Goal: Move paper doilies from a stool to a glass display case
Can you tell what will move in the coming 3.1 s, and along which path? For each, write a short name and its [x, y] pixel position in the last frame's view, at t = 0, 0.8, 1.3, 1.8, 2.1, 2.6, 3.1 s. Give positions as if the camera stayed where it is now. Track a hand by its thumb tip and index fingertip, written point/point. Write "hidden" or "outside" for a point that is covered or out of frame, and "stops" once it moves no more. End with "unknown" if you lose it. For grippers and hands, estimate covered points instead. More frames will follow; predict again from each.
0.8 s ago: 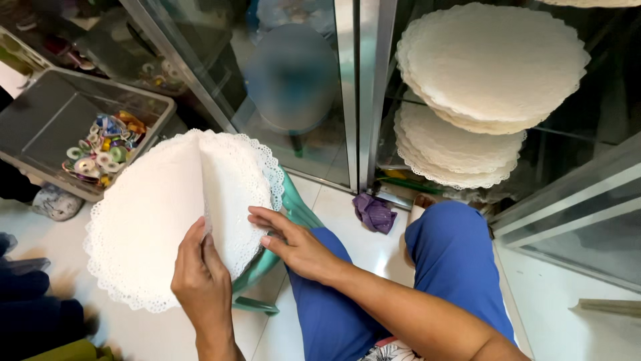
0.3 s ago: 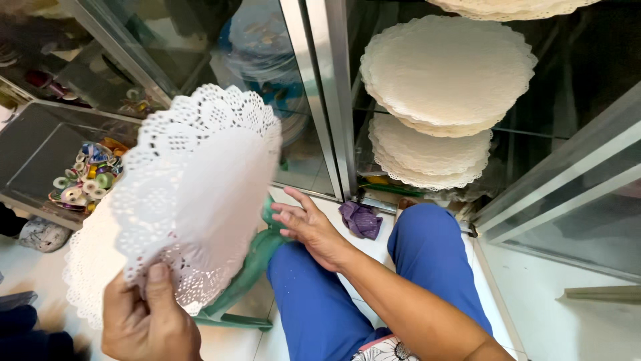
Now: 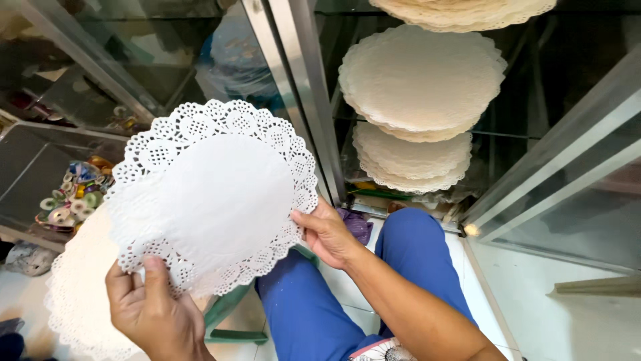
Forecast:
white lace paper doily: [214, 199] [390, 134] [422, 80] [416, 86] [417, 86] [411, 83] [411, 83]
left hand: [150, 258]/[128, 249] [344, 169]/[305, 142] [383, 129]/[377, 106] [382, 134]/[377, 114] [364, 172]/[361, 149] [206, 253]/[198, 234] [235, 263]/[201, 242]
right hand: [292, 215]/[289, 191] [458, 147]/[461, 124] [479, 87]/[490, 69] [472, 100]/[488, 86] [474, 93]/[500, 73] [443, 132]/[453, 109] [255, 246]/[244, 230]

